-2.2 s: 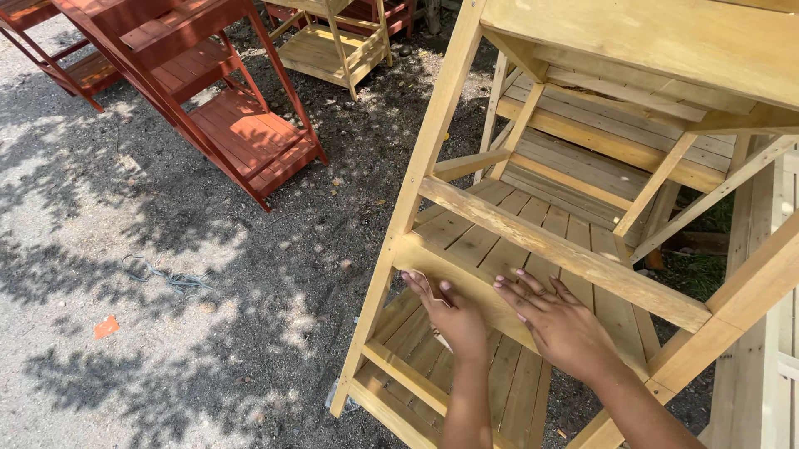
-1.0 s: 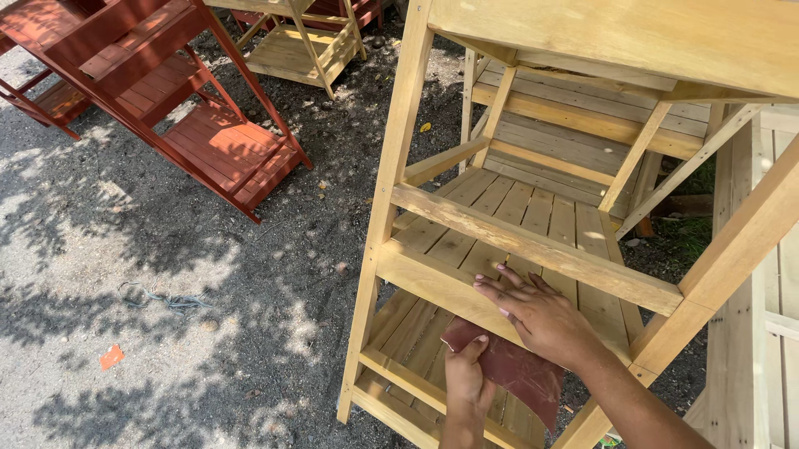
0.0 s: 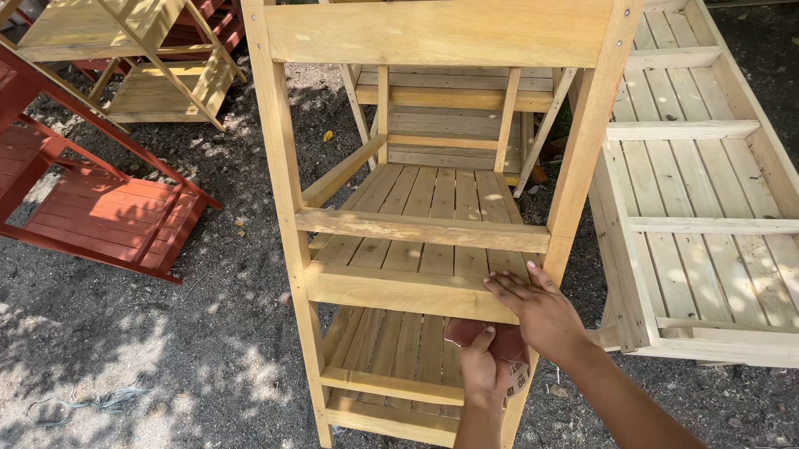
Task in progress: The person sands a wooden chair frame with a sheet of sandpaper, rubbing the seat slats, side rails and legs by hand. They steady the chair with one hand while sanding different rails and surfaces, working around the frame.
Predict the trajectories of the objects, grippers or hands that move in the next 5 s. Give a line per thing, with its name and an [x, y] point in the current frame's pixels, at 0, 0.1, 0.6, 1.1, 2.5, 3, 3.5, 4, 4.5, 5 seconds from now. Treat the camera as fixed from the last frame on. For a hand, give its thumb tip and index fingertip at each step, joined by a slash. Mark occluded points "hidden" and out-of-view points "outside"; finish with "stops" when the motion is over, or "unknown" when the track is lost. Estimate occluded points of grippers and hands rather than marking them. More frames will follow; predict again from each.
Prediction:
maroon sandpaper sheet with printed back: [491, 349] [484, 341] [364, 322] [413, 330] [414, 320] [427, 318] [393, 319] [352, 317] [362, 312] [374, 309]
left hand: [488, 326]/[480, 305] [491, 326]/[491, 306] [343, 311]/[362, 297] [388, 305]/[388, 298] [390, 301]/[388, 297] [411, 310]/[418, 310] [405, 319]/[408, 317] [375, 309]/[380, 303] [382, 304]/[383, 297] [397, 298]/[406, 284]
right hand: [528, 310]/[486, 277] [523, 310]/[484, 277] [526, 312]/[484, 274] [525, 313]/[483, 274] [554, 304]/[547, 276] [540, 300]/[549, 278] [536, 299]/[541, 282] [538, 300]/[544, 281] [545, 298]/[552, 280] [547, 295]/[554, 274]

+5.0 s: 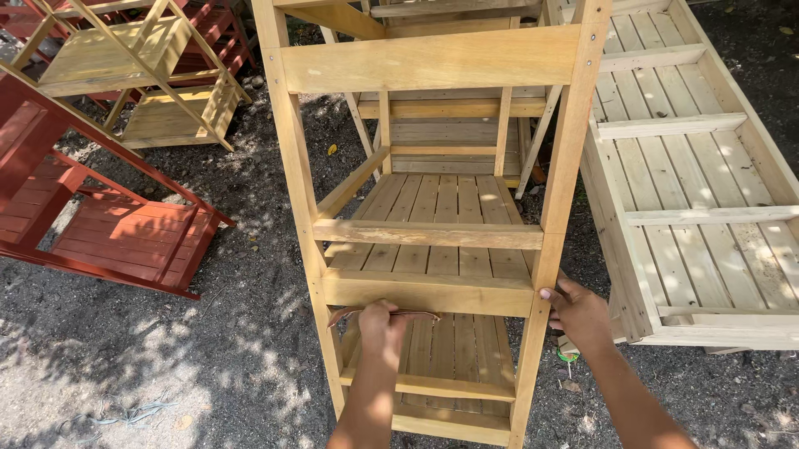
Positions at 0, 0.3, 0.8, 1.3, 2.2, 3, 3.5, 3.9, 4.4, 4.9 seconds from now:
maroon sandpaper sheet with printed back: [385, 313] [471, 322] [317, 371] [323, 332] [325, 337] [329, 333] [342, 382] [344, 365] [349, 353] [338, 263]
left hand: [405, 302]/[413, 288] [475, 320]/[472, 303] [332, 380]/[348, 342] [346, 357]/[349, 321] [344, 362]/[345, 335] [343, 347]/[338, 330] [362, 384]/[355, 363] [359, 359]/[338, 342] [359, 351]/[357, 330] [344, 267]/[346, 256]
right hand: [543, 292]/[549, 272] [543, 288]/[550, 268] [439, 384]/[449, 364] [392, 392]/[405, 360] [393, 396]/[393, 366] [393, 398]/[393, 367] [389, 400]/[390, 365] [371, 348]/[376, 315] [374, 302]/[375, 273] [371, 292]/[372, 268]

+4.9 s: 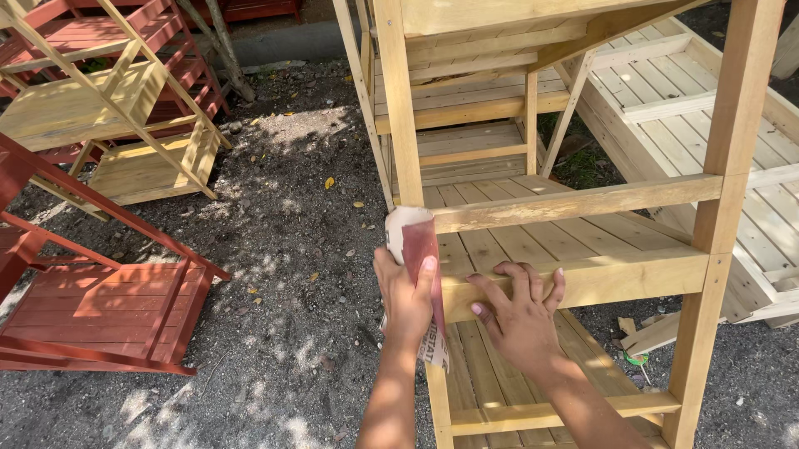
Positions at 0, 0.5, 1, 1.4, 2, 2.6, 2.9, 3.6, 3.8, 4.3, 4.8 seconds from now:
maroon sandpaper sheet with printed back: [417, 274] [410, 205] [401, 171] [409, 222] [389, 109] [397, 192] [402, 346] [395, 287] [386, 275] [390, 283] [391, 299]
left hand: [430, 276]/[421, 267] [430, 203]/[412, 203] [419, 170]/[408, 171] [430, 219]/[416, 209] [406, 100]/[401, 108] [406, 174]/[395, 166] [411, 306]/[415, 305] [409, 292]/[419, 291] [400, 277]/[402, 269] [401, 288]/[407, 279] [432, 266]/[415, 233]
right hand: [475, 299]/[473, 268] [469, 237]/[467, 202] [473, 243]/[472, 211] [470, 245]/[469, 212] [468, 242]/[466, 212] [468, 245]/[466, 213] [470, 243]/[468, 213] stops

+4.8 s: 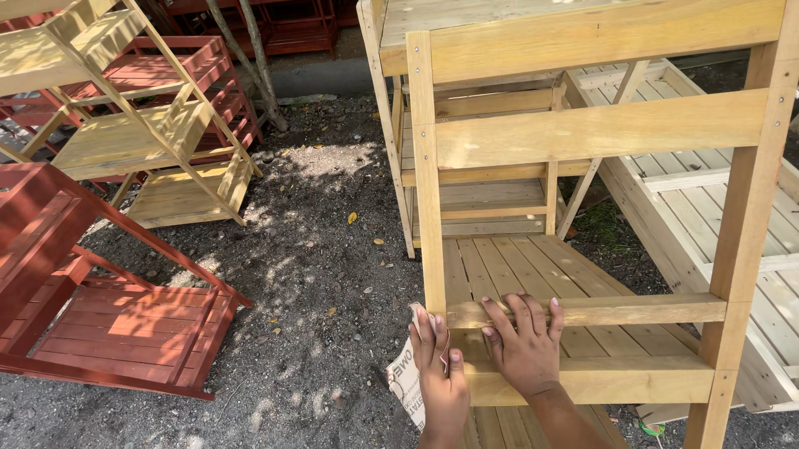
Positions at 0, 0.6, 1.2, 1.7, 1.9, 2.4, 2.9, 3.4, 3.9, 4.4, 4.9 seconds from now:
maroon sandpaper sheet with printed back: [411, 372] [420, 241] [360, 272] [413, 246] [416, 268] [410, 288] [412, 289] [421, 274] [429, 276] [437, 225] [440, 237]
left hand: [449, 343]/[436, 311] [410, 255]/[425, 264] [372, 288]/[374, 298] [416, 231]/[424, 238] [417, 250]/[411, 254] [430, 261]/[448, 257] [378, 336]/[421, 294] [399, 293]/[402, 286] [434, 271]/[446, 242] [438, 253]/[454, 228] [438, 263]/[446, 226]
right hand: [487, 325]/[488, 298] [486, 332]/[486, 304] [488, 335]/[487, 307] [459, 330]/[475, 307] [456, 330]/[470, 309] [466, 288]/[484, 271] [457, 241]/[457, 237] [484, 244]/[488, 248] [485, 271]/[512, 252] stops

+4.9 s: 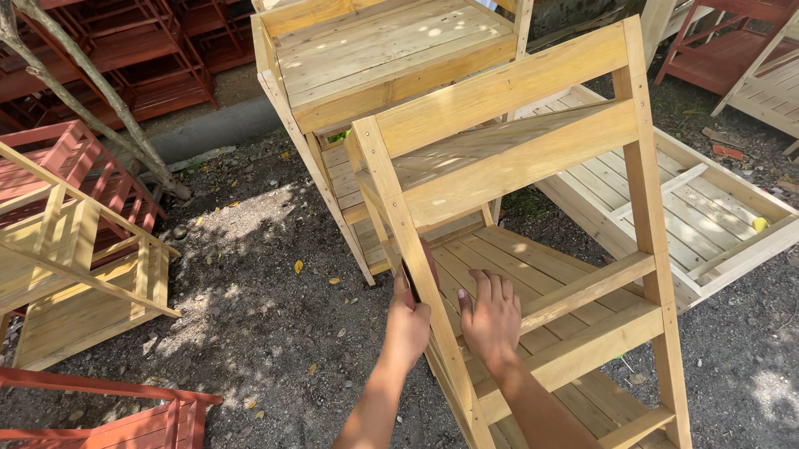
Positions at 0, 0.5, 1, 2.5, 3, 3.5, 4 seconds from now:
maroon sandpaper sheet with printed back: [415, 277] [423, 308] [448, 280] [457, 300] [396, 287] [379, 279] [388, 329]
left hand: [421, 302]/[416, 265] [400, 306]/[404, 283] [411, 278]/[420, 268] [420, 281]/[427, 275] [424, 304]/[412, 286] [421, 291]/[391, 264] [438, 339]/[430, 292]
right hand: [462, 292]/[474, 270] [471, 294]/[490, 274] [481, 300]/[507, 279] [470, 305]/[514, 274] [468, 301]/[507, 271] [480, 295]/[497, 265] [494, 289]/[504, 270]

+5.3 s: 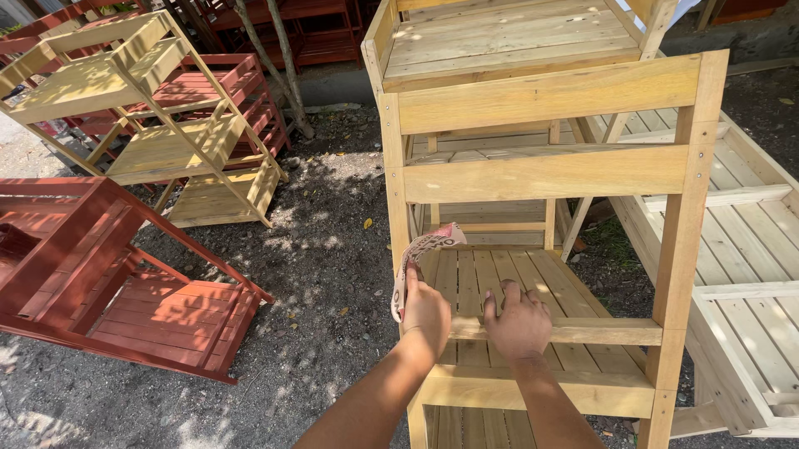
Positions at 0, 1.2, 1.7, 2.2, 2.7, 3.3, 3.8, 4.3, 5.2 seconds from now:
maroon sandpaper sheet with printed back: [418, 259] [391, 295] [391, 376] [403, 348] [525, 367] [517, 376] [565, 389] [598, 429] outside
left hand: [435, 303]/[422, 295] [406, 319]/[425, 288] [416, 393]/[428, 357] [417, 394]/[429, 362] [546, 408]/[561, 386] [538, 416]/[556, 390] [616, 382]/[589, 359] [634, 426]/[605, 389] outside/[728, 443]
right hand: [491, 295]/[504, 288] [492, 294]/[503, 289] [483, 378]/[504, 333] [478, 388]/[495, 345] [589, 424]/[610, 399] outside/[676, 434] [684, 378]/[664, 364] [709, 370]/[678, 365] [743, 408]/[682, 411]

